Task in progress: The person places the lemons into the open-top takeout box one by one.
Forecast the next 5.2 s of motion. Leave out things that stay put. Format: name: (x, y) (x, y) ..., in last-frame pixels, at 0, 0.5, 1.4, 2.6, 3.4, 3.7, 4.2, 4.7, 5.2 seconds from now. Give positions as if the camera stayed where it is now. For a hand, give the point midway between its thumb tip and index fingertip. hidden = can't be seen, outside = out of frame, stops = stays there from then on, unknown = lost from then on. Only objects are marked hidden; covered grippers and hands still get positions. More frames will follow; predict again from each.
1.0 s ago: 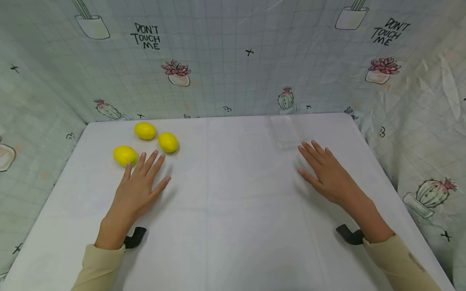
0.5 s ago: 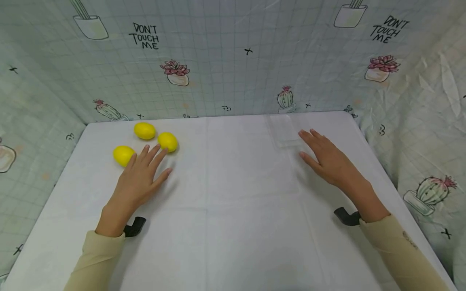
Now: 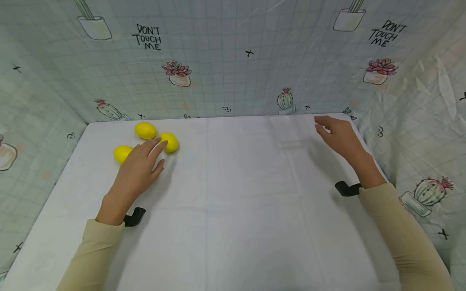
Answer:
yellow lemon: (169, 142) (169, 142) (171, 144) (174, 142) (202, 141) (211, 140) (223, 138) (236, 134) (244, 131)
clear plastic takeout box: (285, 131) (285, 131) (278, 133) stops
left hand: (162, 152) (162, 144) (168, 146) (174, 143) (204, 141) (213, 140) (225, 138) (238, 135) (247, 132)
right hand: (314, 122) (309, 115) (295, 122) stops

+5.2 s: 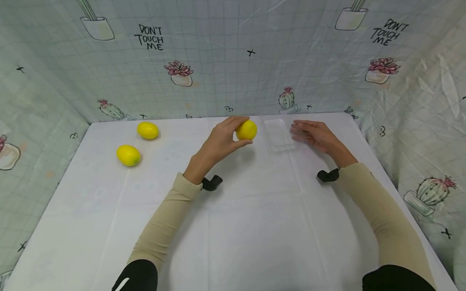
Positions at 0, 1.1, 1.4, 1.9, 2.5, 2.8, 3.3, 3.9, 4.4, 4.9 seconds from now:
yellow lemon: (246, 130) (257, 120) (265, 113) (276, 105) (282, 110) (281, 112) (280, 113) (277, 121) stops
left hand: (248, 131) (260, 120) (269, 113) (278, 105) (284, 108) (283, 110) (283, 111) (270, 110) (238, 127) (199, 138)

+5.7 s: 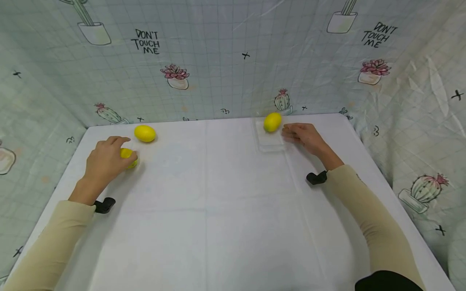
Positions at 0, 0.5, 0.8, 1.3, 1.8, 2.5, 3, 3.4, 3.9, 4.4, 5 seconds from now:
yellow lemon: (127, 158) (126, 158) (128, 156) (139, 158) (139, 162) (144, 163) (166, 158) (181, 157) (197, 155) (213, 154) (229, 153)
left hand: (130, 148) (124, 152) (129, 157) (139, 151) (138, 159) (146, 163) (166, 159) (182, 159) (199, 158) (215, 158) (232, 155)

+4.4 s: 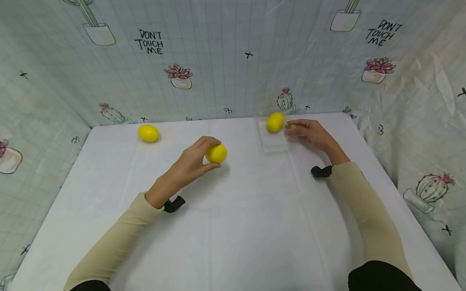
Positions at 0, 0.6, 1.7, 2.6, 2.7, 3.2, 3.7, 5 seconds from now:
yellow lemon: (216, 154) (232, 152) (264, 133) (273, 125) (273, 126) (276, 128) (277, 130) (280, 136)
left hand: (218, 157) (235, 155) (268, 132) (275, 124) (276, 124) (279, 126) (280, 128) (254, 120)

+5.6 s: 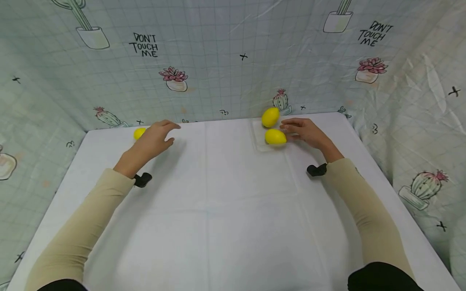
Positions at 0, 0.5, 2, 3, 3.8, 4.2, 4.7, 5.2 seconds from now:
yellow lemon: (141, 134) (145, 137) (146, 139) (150, 137) (175, 142) (180, 142) (192, 142) (223, 133)
left hand: (175, 134) (145, 138) (144, 140) (149, 137) (175, 143) (180, 143) (193, 143) (224, 134)

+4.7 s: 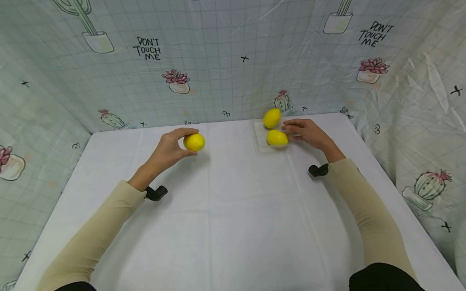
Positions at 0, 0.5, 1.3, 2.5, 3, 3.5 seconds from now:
yellow lemon: (194, 142) (224, 134) (253, 117) (266, 120) (267, 122) (268, 124)
left hand: (195, 144) (225, 135) (254, 116) (268, 117) (271, 118) (270, 121)

